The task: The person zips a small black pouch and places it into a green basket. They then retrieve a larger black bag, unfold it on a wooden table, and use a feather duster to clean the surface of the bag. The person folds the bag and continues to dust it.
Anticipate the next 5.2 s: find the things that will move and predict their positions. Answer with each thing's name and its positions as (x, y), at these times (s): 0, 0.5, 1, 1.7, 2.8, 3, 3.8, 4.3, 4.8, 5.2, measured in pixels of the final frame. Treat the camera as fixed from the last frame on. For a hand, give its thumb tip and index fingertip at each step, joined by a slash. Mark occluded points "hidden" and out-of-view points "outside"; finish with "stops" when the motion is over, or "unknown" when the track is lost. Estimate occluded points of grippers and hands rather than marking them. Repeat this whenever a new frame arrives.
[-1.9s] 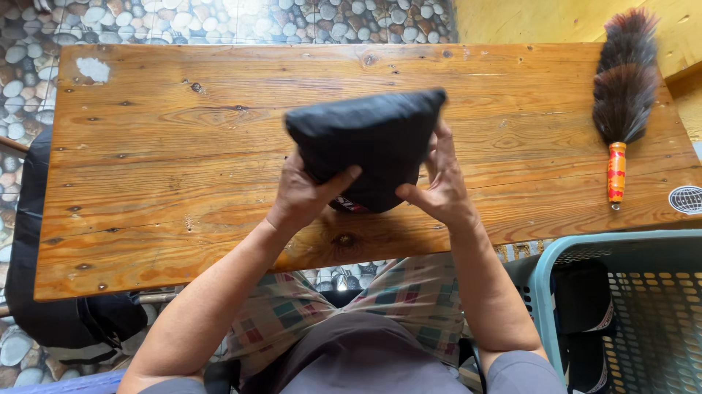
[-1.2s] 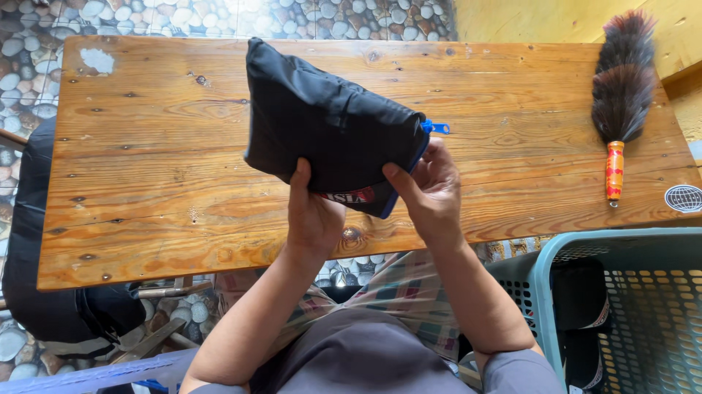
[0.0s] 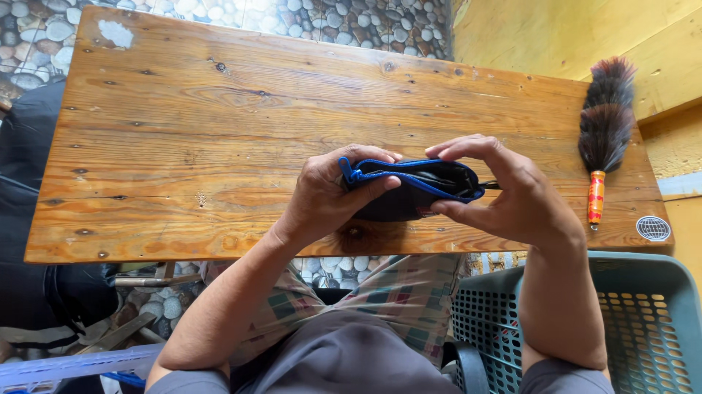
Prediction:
black pouch with blue zipper: (408, 189) (403, 187) (399, 185) (396, 186) (397, 187) (395, 186) (370, 188) (362, 182) (380, 182) (367, 186)
left hand: (395, 183)/(391, 161) (389, 179)/(389, 159) (389, 176)/(387, 156) (386, 178)/(386, 155) (386, 178)/(390, 162) (386, 185)/(384, 154) (375, 179)/(370, 166) (367, 174)/(364, 174) (366, 172)/(375, 171) (368, 173)/(374, 149)
right hand: (435, 209)/(444, 157) (432, 186)/(437, 171) (428, 184)/(432, 164) (421, 192)/(422, 180) (420, 174)/(417, 162) (419, 173)/(417, 163) (324, 191)/(346, 153) (332, 157)/(347, 160) (348, 157)/(361, 160) (364, 149)/(382, 162)

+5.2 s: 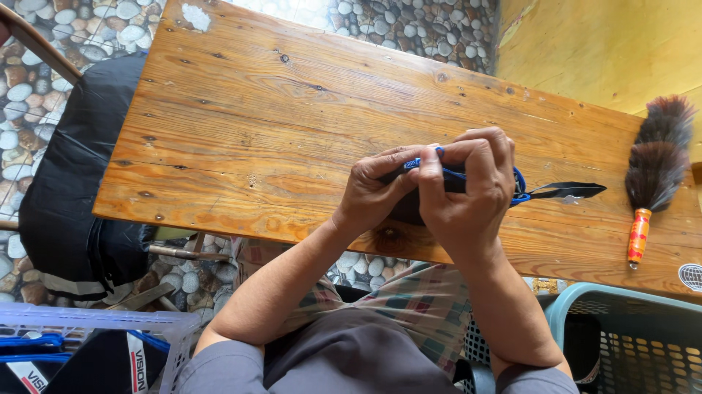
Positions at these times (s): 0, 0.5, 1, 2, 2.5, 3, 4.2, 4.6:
black pouch with blue zipper: (422, 186) (423, 179) (435, 173) (453, 179) (456, 178) (457, 178) (454, 182) (452, 181)
left hand: (422, 173)/(430, 152) (408, 154)/(420, 140) (422, 163)/(422, 136) (453, 178)/(447, 175) (455, 182)/(444, 178) (462, 183)/(443, 175) (461, 181)/(451, 170) (453, 184)/(446, 161)
right hand: (430, 149)/(445, 164) (462, 147)/(478, 166) (454, 189)/(478, 159) (459, 187)/(465, 178) (457, 190)/(483, 164) (461, 189)/(470, 171) (459, 181)/(462, 161) (457, 177)/(461, 164)

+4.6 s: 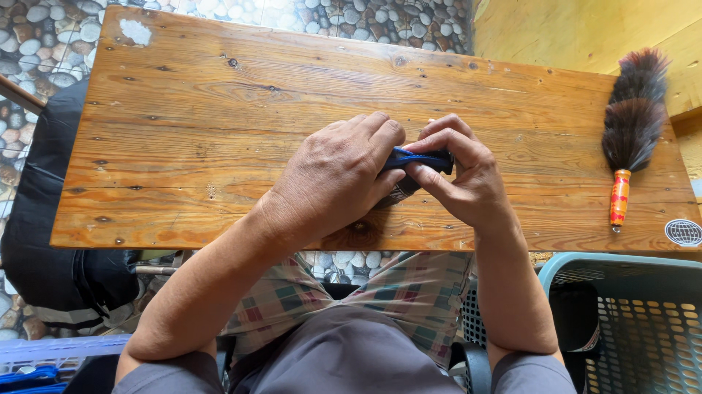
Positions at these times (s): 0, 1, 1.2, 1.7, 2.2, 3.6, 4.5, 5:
black pouch with blue zipper: (404, 172) (388, 176) (392, 176) (393, 176) (391, 177) (386, 177) (378, 176) (386, 176)
left hand: (404, 175)/(392, 153) (379, 169)/(385, 149) (384, 175)/(384, 157) (387, 170)/(377, 160) (390, 169)/(374, 161) (386, 168)/(393, 133) (349, 159)/(357, 149) (358, 149)/(374, 139)
right hand: (410, 167)/(413, 153) (407, 166)/(407, 153) (407, 167)/(408, 152) (402, 170)/(404, 157) (397, 169)/(405, 160) (397, 163)/(394, 153) (397, 160)/(395, 149) (395, 163)/(395, 143)

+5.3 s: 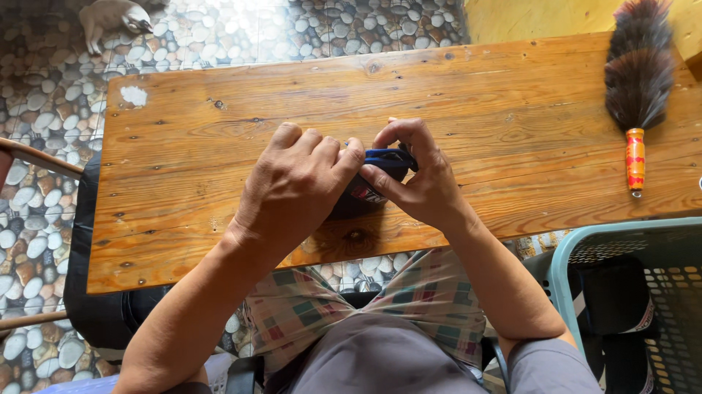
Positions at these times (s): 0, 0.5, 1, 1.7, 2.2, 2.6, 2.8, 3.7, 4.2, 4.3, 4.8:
black pouch with blue zipper: (361, 184) (362, 181) (368, 183) (363, 176) (365, 156) (379, 164) (382, 149) (379, 129) (380, 132) (378, 135) (370, 143)
left hand: (343, 148)/(348, 147) (352, 156)/(362, 141) (357, 154)/(376, 145) (369, 139)/(353, 83) (343, 164)/(332, 149) (350, 130)/(351, 123) (313, 111)/(324, 108) (345, 115)/(340, 105) (332, 110)/(337, 108) (332, 108)/(336, 109) (349, 120)/(339, 119)
right hand: (366, 170)/(383, 144) (371, 174)/(385, 157) (387, 176)/(398, 140) (385, 162)/(382, 140) (405, 143)/(402, 119) (414, 146)/(420, 142) (416, 134)/(421, 130) (405, 135)/(409, 106) (416, 120)/(414, 118) (416, 123)/(414, 119) (404, 136)/(414, 98)

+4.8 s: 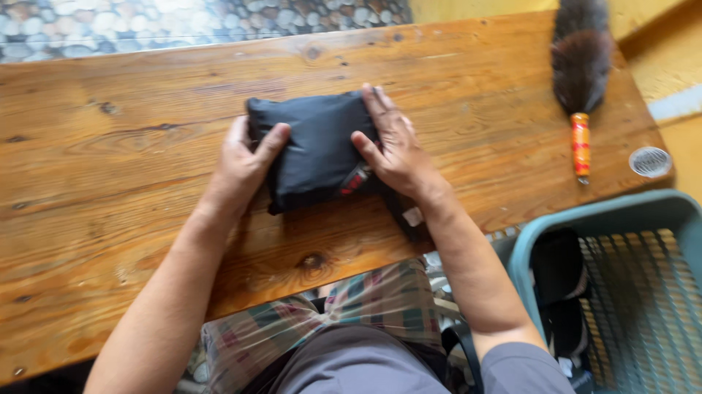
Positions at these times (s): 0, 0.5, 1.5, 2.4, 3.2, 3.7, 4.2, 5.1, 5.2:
black pouch with blue zipper: (316, 149) (312, 140) (308, 144) (333, 137) (347, 159) (334, 166) (314, 118) (262, 113) (264, 114)
feather duster with orange handle: (580, 72) (577, 58) (359, 165) (390, 160) (449, 139) (401, 154) (475, 111) (371, 200) (389, 178)
left hand: (287, 124)/(275, 121) (269, 120)/(264, 112) (204, 107)/(269, 115) (322, 180)/(278, 110) (303, 182)/(343, 173) (301, 186)/(344, 172) (291, 148)/(276, 120) (175, 97)/(222, 82) (177, 101)/(225, 88)
right hand: (355, 139)/(362, 91) (559, 103)/(591, 89) (442, 237)/(431, 195) (484, 252)/(477, 211) (488, 218)/(488, 183) (482, 219)/(471, 190) (498, 204)/(495, 217) (430, 239)/(408, 222) (445, 221)/(432, 203)

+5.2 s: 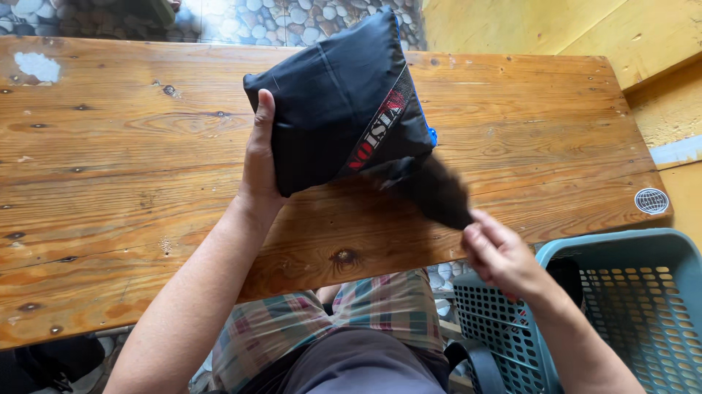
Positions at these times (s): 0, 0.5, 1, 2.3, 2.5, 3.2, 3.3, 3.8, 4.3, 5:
black pouch with blue zipper: (338, 108) (347, 115) (382, 147) (629, 317) (655, 305) (624, 369) (618, 371) (588, 369) hidden hidden
feather duster with orange handle: (422, 186) (542, 109) (565, 193) (565, 193) (565, 193) (565, 193) (565, 193) (565, 193) (565, 193) hidden
left hand: (269, 86)/(304, 81) (279, 97)/(311, 85) (334, 120)/(343, 117) (621, 306)/(583, 282) (621, 298)/(607, 281) (601, 368)/(572, 343) (602, 373)/(576, 346) (632, 373)/(622, 350) (336, 257)/(324, 237) outside
right hand: (472, 232)/(460, 215) (555, 156)/(565, 156) (465, 167)/(435, 131) (670, 312)/(661, 283) (693, 306)/(686, 274) (645, 367)/(645, 350) (635, 370)/(640, 351) (583, 366)/(614, 361) (529, 190)/(531, 171) (97, 342)/(67, 326)

